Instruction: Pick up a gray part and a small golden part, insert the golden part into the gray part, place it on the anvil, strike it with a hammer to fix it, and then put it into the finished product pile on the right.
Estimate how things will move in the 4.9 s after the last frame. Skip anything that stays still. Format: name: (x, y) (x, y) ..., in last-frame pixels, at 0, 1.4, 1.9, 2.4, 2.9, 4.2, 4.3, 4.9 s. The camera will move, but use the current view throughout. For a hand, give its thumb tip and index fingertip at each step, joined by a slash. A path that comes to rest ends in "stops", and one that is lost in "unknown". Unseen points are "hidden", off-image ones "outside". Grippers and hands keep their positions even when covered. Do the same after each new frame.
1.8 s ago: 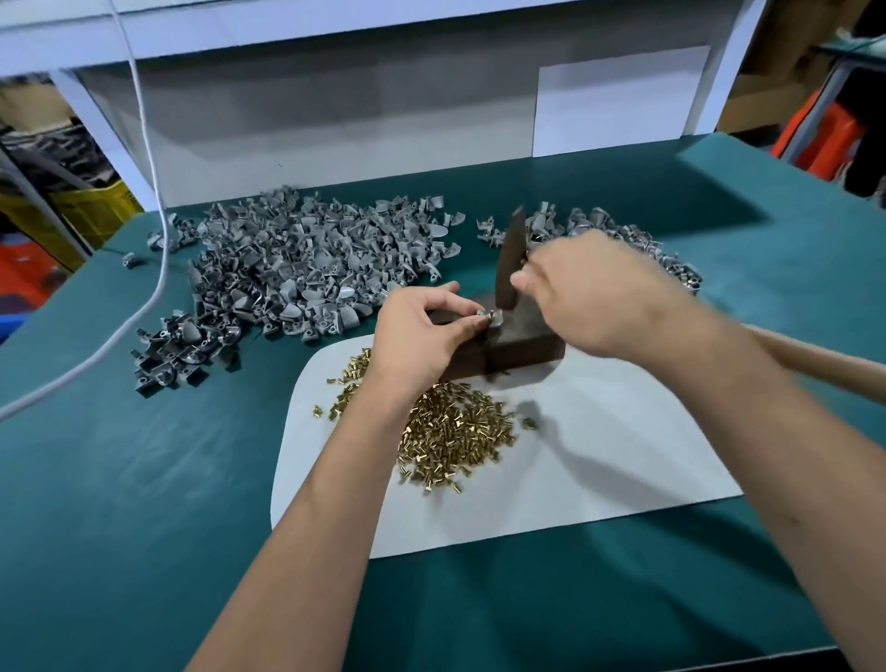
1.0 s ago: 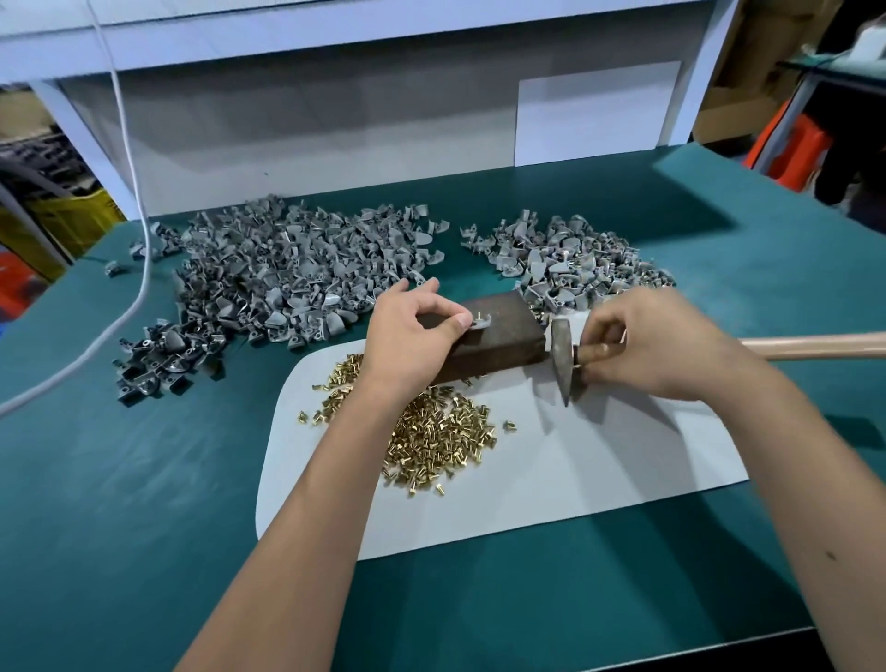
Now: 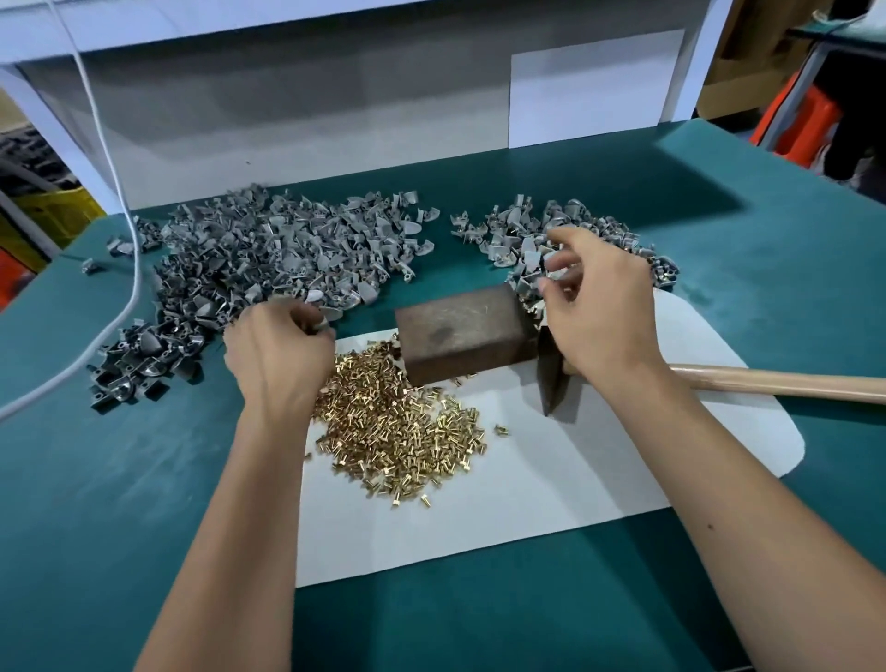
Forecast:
small gray part: hidden (292, 299) (378, 281) (436, 291) (468, 292) (482, 299) (483, 300) (463, 296)
left hand: (318, 327)/(326, 317) (298, 282)/(278, 288) (366, 283)/(377, 270) (446, 307)/(435, 291) (462, 314)/(466, 288) (472, 313)/(479, 299) (473, 313)/(482, 300) (471, 321)/(462, 284)
right hand: (542, 278)/(542, 232) (325, 372)/(307, 368) (511, 287)/(496, 275) (485, 299)/(471, 295) (488, 289)/(479, 284) (494, 296)/(485, 301) (497, 296)/(487, 302) (483, 291)/(474, 284)

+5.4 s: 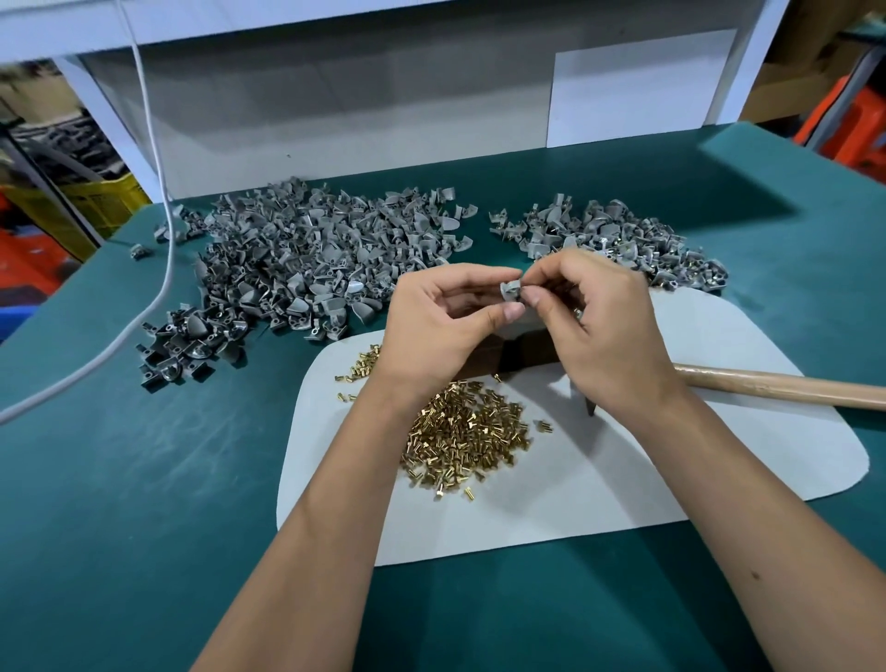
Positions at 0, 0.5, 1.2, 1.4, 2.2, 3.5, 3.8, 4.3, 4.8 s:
wooden-handled hammer: (741, 382) (741, 382) (741, 382) (741, 382) (563, 245) (528, 252) (530, 247) (524, 270) (552, 268)
small gray part: (511, 290) (511, 295) (513, 306) (509, 316) stops
left hand: (519, 312)/(513, 275) (519, 322)/(514, 293) (518, 322)/(518, 300) (510, 320)/(507, 304) (501, 324)/(501, 315) (500, 326)/(498, 317) (498, 327)/(498, 316) (497, 327)/(496, 317) (500, 326)/(503, 315)
right hand: (531, 287)/(526, 285) (528, 298)/(524, 298) (558, 282)/(553, 285) (611, 334)/(628, 338) (556, 264)/(581, 299) (535, 254)/(554, 274) (531, 250)/(553, 272) (526, 277)/(538, 297) (545, 278)/(595, 299)

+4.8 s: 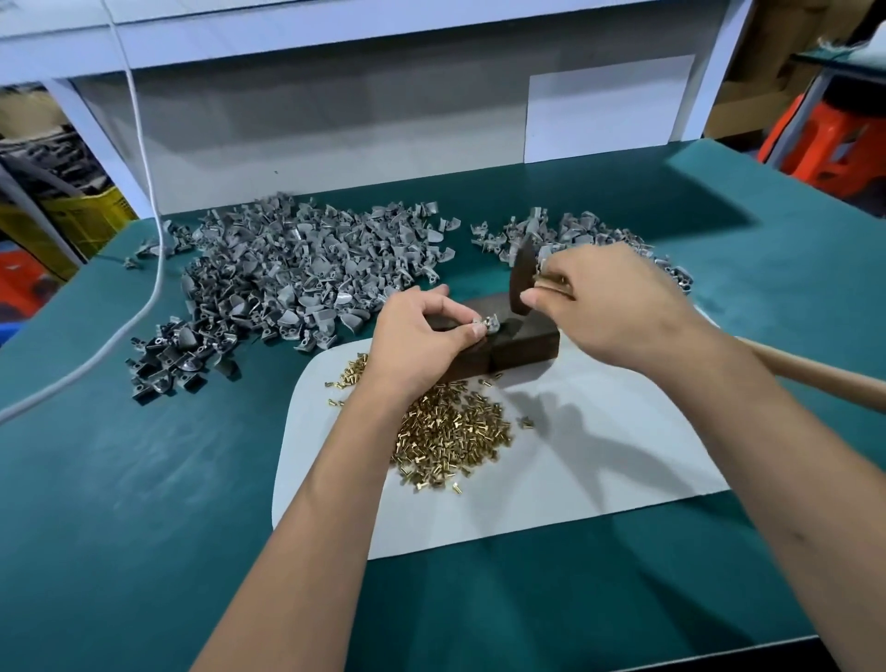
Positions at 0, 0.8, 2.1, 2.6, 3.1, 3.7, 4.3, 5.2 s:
wooden-handled hammer: (526, 277) (706, 370) stops
small gray part: hidden hidden hidden (314, 334) (420, 282) (479, 298) stops
left hand: (483, 331)/(485, 321) (485, 319)/(493, 318) (309, 346)/(317, 329) (310, 335)/(309, 326) (410, 287)/(406, 282) (472, 318)/(477, 283) (484, 327)/(482, 293) (483, 319)/(481, 288)
right hand: (523, 286)/(568, 304) (531, 320)/(522, 291) (307, 434)/(311, 421) (314, 408)/(318, 400) (442, 306)/(444, 298) (502, 305)/(492, 293) (501, 305)/(493, 302) (510, 299)/(500, 294)

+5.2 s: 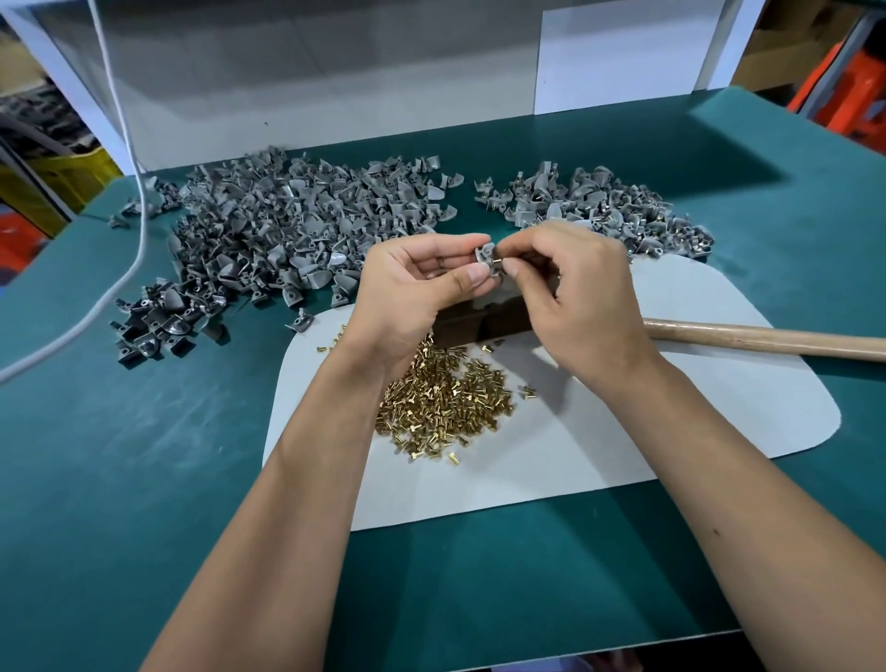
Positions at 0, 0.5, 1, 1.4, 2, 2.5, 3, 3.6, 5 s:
wooden-handled hammer: (731, 337) (731, 337) (731, 337) (731, 337) (731, 337) (599, 320) (528, 218) (505, 225) (520, 226)
small gray part: (487, 258) (500, 247) (502, 251) (506, 259) (488, 256) (493, 281) stops
left hand: (485, 279)/(484, 245) (494, 268)/(490, 238) (499, 276)/(499, 254) (499, 277)/(506, 265) (492, 274)/(493, 238) (485, 279)/(487, 268) (479, 282)/(483, 280) stops
right hand: (515, 257)/(504, 252) (522, 245)/(519, 248) (522, 251)/(520, 253) (529, 260)/(521, 259) (532, 231)/(523, 244) (604, 329)/(614, 325) (532, 231)/(553, 260) (510, 232)/(528, 252) (524, 235)/(552, 257)

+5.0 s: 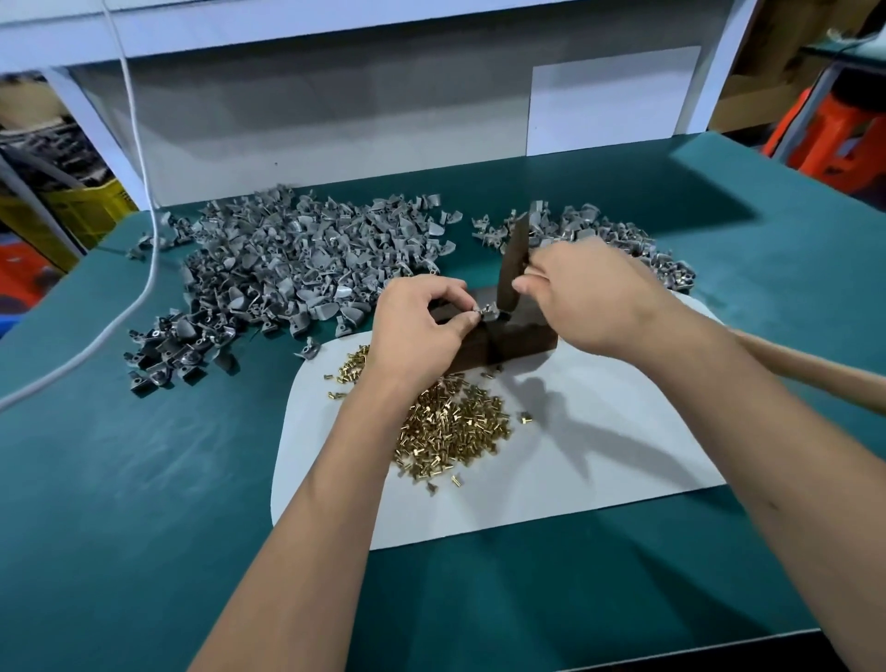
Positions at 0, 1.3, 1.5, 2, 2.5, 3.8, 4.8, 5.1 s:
wooden-handled hammer: (514, 266) (690, 375) stops
left hand: (473, 318)/(480, 314) (441, 272)/(445, 278) (430, 270)/(431, 273) (425, 266)/(430, 277) (302, 329)/(302, 328) (295, 308)/(292, 317) (302, 293)/(302, 278) (367, 270)/(365, 261)
right hand: (517, 273)/(544, 292) (561, 263)/(578, 224) (559, 264)/(566, 219) (556, 272)/(562, 233) (410, 333)/(407, 334) (320, 365)/(345, 348) (342, 357)/(354, 357) (424, 305)/(424, 303)

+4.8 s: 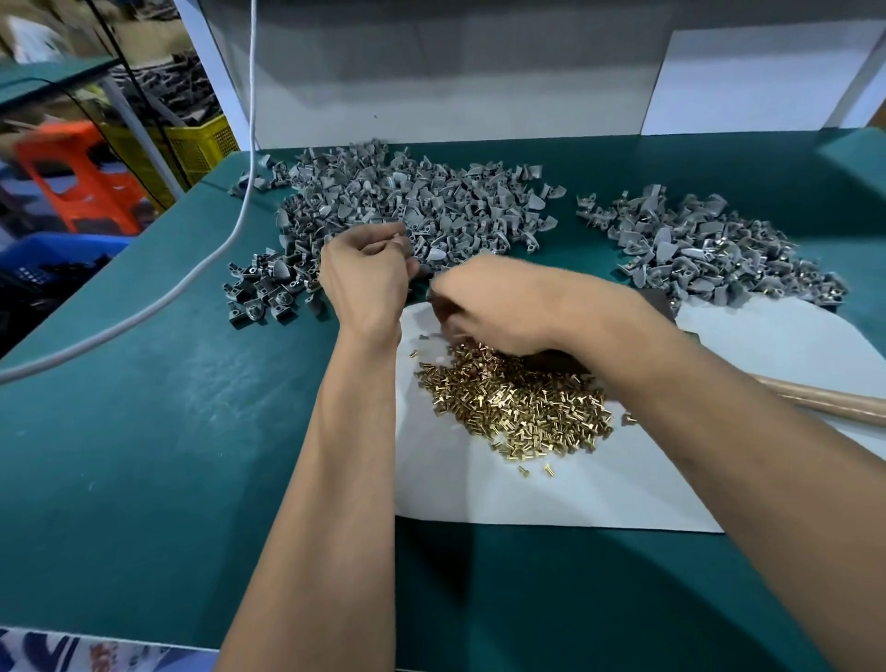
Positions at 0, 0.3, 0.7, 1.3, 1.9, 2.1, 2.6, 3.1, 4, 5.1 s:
small gray part: hidden (479, 237) (596, 253) (608, 272) (611, 280) (608, 280) (614, 284) (615, 283) (628, 273) (632, 281)
small golden rivet: hidden hidden hidden (619, 275) (620, 285) (615, 286) (618, 293) (618, 291) hidden hidden
left hand: (402, 250)/(406, 234) (478, 234)/(477, 224) (596, 277)/(599, 235) (597, 295)/(607, 260) (606, 300)/(604, 276) (601, 304)/(606, 273) (607, 307)/(610, 276) (606, 306)/(612, 275) (615, 295)/(619, 271) (618, 310)/(633, 291)
right hand: (440, 321)/(452, 323) (542, 279)/(545, 277) (628, 281)/(624, 251) (628, 275)/(622, 266) (625, 285)/(620, 276) (625, 286)/(619, 279) (632, 287)/(625, 284) (637, 287)/(623, 282) (650, 273)/(644, 276) (652, 281)/(642, 278)

